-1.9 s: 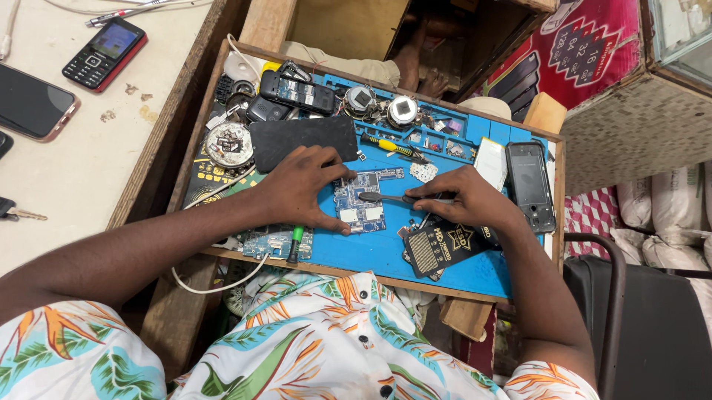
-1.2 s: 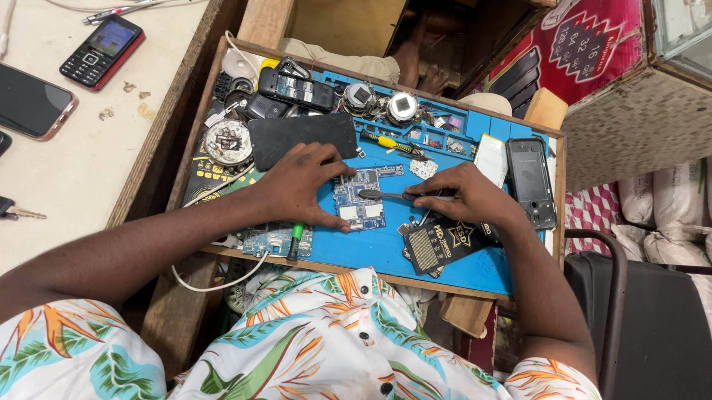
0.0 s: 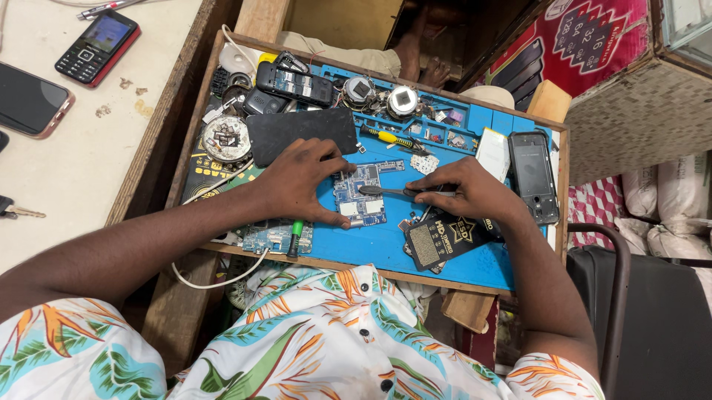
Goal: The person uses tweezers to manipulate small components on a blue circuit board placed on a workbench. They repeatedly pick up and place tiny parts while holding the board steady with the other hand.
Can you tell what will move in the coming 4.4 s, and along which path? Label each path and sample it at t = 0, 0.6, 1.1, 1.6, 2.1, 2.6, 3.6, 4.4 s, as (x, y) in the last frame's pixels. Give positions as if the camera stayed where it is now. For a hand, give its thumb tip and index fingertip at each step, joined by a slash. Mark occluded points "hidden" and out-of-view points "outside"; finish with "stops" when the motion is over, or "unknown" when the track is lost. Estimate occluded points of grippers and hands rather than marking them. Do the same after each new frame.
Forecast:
small gray cleaning brush: (404, 193) (403, 193) (401, 188) (392, 207) (378, 193) (376, 193) (371, 196) (381, 193)
right hand: (420, 202)/(411, 187) (419, 203)/(411, 187) (417, 200)/(409, 185) (406, 218)/(397, 207) (405, 210)/(383, 194) (392, 207)/(372, 189) (395, 209)/(373, 191) (402, 203)/(387, 187)

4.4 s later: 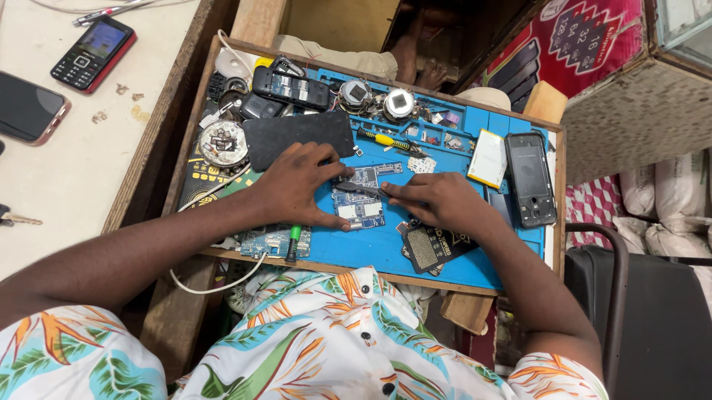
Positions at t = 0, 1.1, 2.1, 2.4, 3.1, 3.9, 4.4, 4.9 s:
small gray cleaning brush: (380, 194) (381, 204) (389, 195) (393, 193) (392, 195) (395, 187) (384, 199) (388, 199)

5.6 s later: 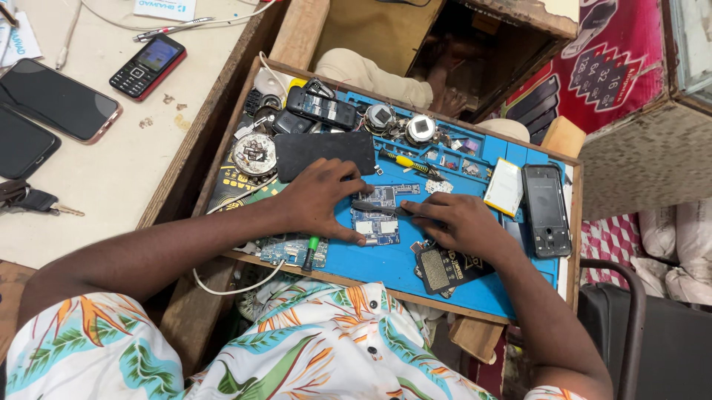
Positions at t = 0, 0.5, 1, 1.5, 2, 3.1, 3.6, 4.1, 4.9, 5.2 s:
right hand: (420, 228)/(403, 206) (419, 223)/(407, 205) (423, 230)/(402, 210) (427, 233)/(404, 214) (422, 230)/(406, 213) (422, 229)/(411, 213) (420, 228)/(410, 213) (420, 229)/(409, 212) (430, 231)/(412, 217) (433, 228)/(415, 216)

